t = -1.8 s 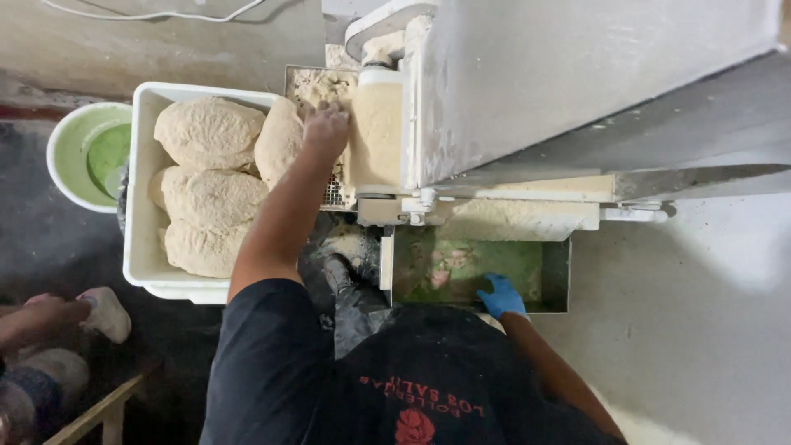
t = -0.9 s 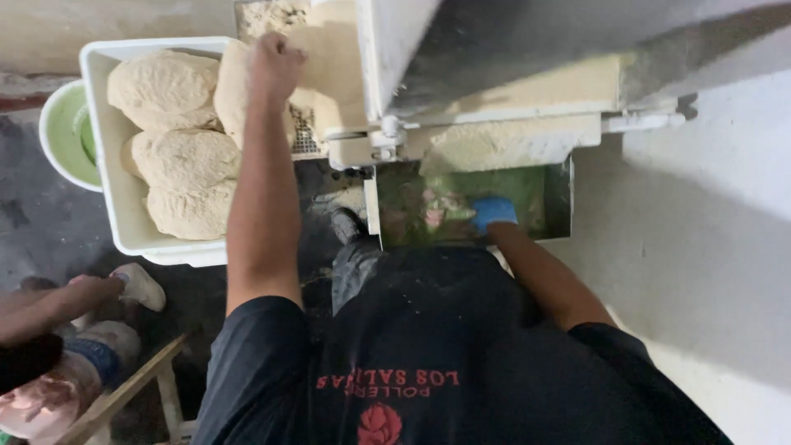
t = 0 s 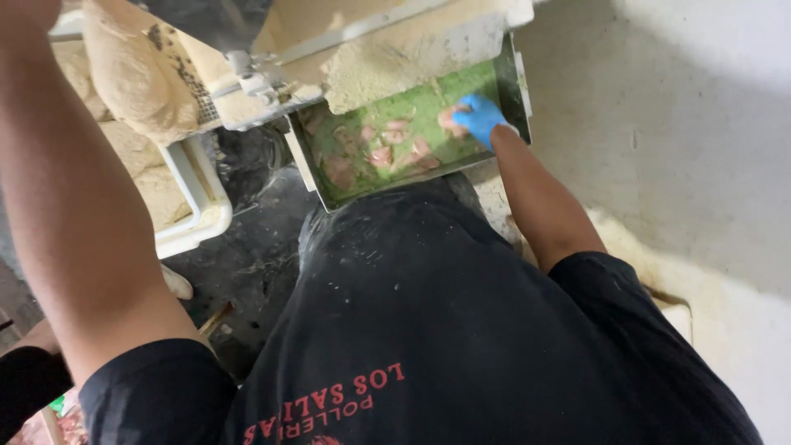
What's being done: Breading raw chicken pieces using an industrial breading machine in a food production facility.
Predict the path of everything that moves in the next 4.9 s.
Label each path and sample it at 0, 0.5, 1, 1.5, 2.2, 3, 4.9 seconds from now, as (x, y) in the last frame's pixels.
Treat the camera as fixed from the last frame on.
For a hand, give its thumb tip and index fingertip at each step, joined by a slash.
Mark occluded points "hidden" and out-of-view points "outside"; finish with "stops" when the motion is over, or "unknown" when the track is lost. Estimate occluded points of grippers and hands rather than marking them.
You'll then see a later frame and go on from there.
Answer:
breaded chicken fillet: hidden (79, 65) (286, 162) outside outside hidden hidden
chicken fillet: (452, 120) (451, 134) (434, 139) (435, 134) (455, 96) outside hidden
left hand: (256, 25)/(255, 24) (14, 79)/(15, 70) (263, 166)/(253, 142) outside (328, 175)/(320, 174) (303, 182)/(297, 178) unknown
right hand: (454, 117)/(455, 112) (450, 137)/(463, 139) (438, 139)/(440, 126) (436, 135)/(439, 124) (459, 100)/(463, 87) outside (450, 113)/(454, 97)

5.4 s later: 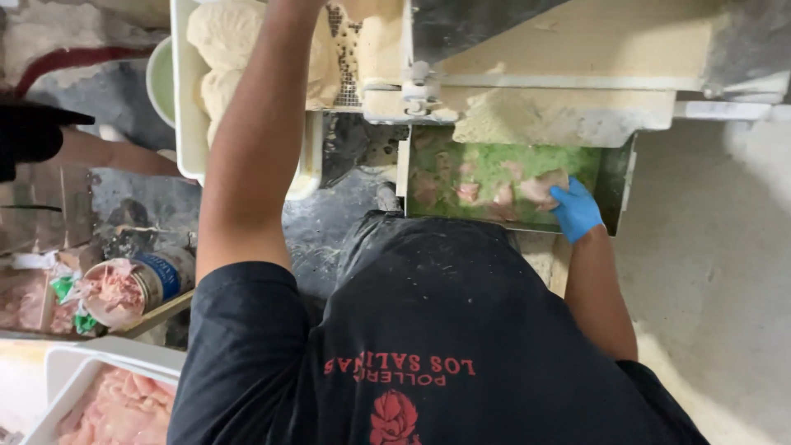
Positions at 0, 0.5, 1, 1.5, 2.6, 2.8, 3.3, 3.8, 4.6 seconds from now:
breaded chicken fillet: hidden outside (296, 41) (296, 41) (296, 41) (296, 41) hidden hidden hidden
chicken fillet: hidden hidden hidden hidden outside outside (300, 42) (289, 43) (289, 43)
chicken fillet: (543, 188) (546, 195) (557, 190) (684, 22) (522, 39) hidden hidden hidden hidden
chicken fillet: hidden hidden hidden hidden (531, 187) (537, 185) (535, 182) (545, 187) (499, 169)
right hand: (550, 187)/(556, 175) (544, 195)/(548, 185) (561, 179)/(565, 168) (682, 15)/outside (538, 200)/(537, 191) (539, 201)/(549, 190) (533, 184)/(543, 180) (550, 185)/(567, 182) (501, 183)/(506, 175)

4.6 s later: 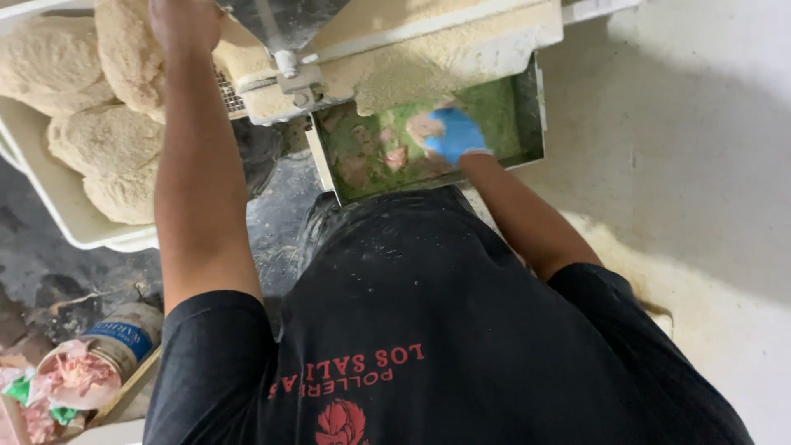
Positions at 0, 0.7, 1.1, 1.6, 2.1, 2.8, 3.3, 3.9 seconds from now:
chicken fillet: hidden hidden outside (180, 84) (395, 62) outside outside hidden
chicken fillet: (424, 127) (436, 133) (449, 146) (429, 157) (438, 160) (441, 157) (472, 120) (440, 128)
right hand: (431, 141)/(433, 131) (445, 131)/(451, 121) (457, 149)/(456, 134) (425, 172)/(431, 151) (439, 172)/(436, 162) (440, 166)/(448, 153) (474, 126)/(478, 120) (458, 116)/(462, 104)

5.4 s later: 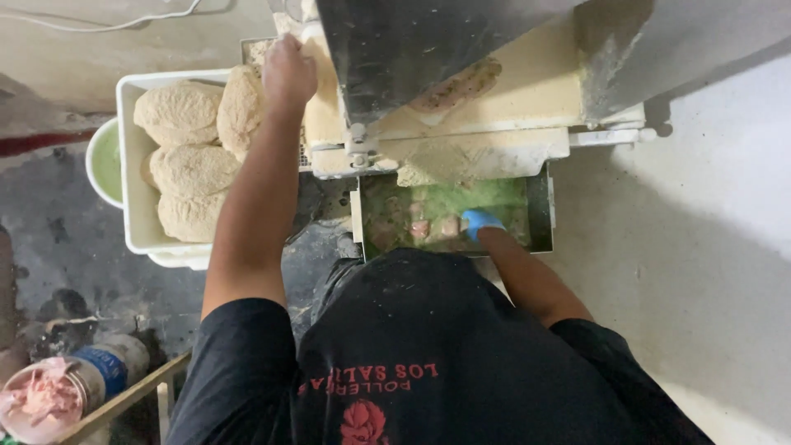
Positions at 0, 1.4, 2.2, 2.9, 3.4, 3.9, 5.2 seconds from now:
chicken fillet: (455, 89) hidden hidden hidden (292, 38) (258, 63) (471, 68)
left hand: (297, 66)/(304, 61) (249, 125)/(247, 107) (311, 88)/(307, 85) (283, 49)/(284, 31) outside (236, 32)/(225, 5) (430, 78)/(435, 56)
right hand: (464, 227)/(462, 225) (472, 244)/(474, 237) (477, 232)/(483, 226) (477, 229)/(487, 238) (473, 249)/(478, 243) (469, 248)/(470, 240) (475, 229)/(471, 224)

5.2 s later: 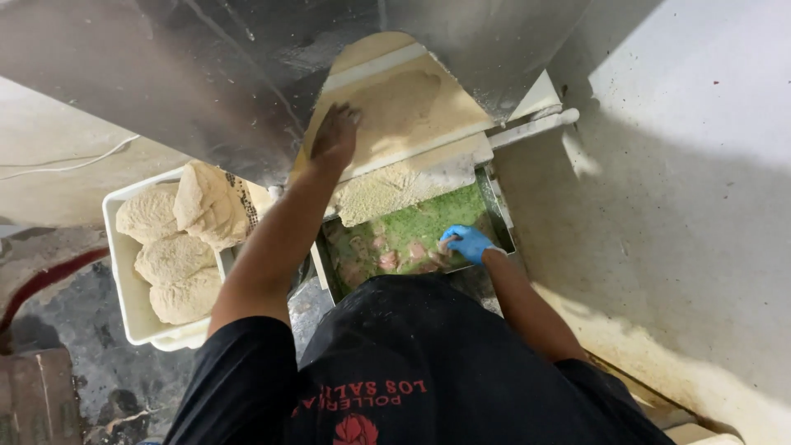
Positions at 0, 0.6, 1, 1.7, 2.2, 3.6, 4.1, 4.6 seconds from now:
chicken fillet: (393, 105) (373, 116) hidden hidden hidden hidden hidden hidden
small chicken fillet: (445, 246) (449, 234) (431, 142) hidden hidden hidden hidden hidden
chicken fillet: hidden hidden hidden hidden hidden (433, 225) (446, 237) (446, 243)
left hand: (355, 126)/(353, 106) (345, 256)/(343, 244) (329, 276)/(331, 266) (297, 282)/(293, 274) (250, 186)/(244, 178) unknown
right hand: (447, 249)/(442, 244) (445, 232)/(443, 225) (444, 129)/(443, 127) (351, 255)/(348, 241) (368, 233)/(371, 227) (440, 245)/(455, 235) (456, 232)/(459, 225) (452, 243)/(461, 234)

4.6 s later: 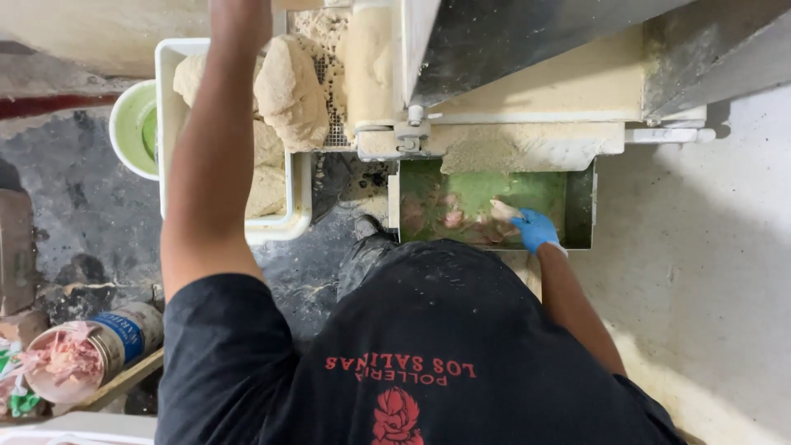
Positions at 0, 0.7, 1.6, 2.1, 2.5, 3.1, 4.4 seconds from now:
small chicken fillet: hidden (369, 69) (324, 34) (358, 175) (488, 116) (477, 71) hidden
chicken fillet: (503, 215) (507, 218) (518, 209) (525, 203) (534, 202) (551, 220) (517, 214)
right hand: (512, 217)/(520, 211) (518, 213)/(524, 207) (536, 207)/(534, 200) (539, 200)/(534, 187) (548, 198)/(543, 185) (568, 217)/(565, 210) (542, 223)/(549, 216)

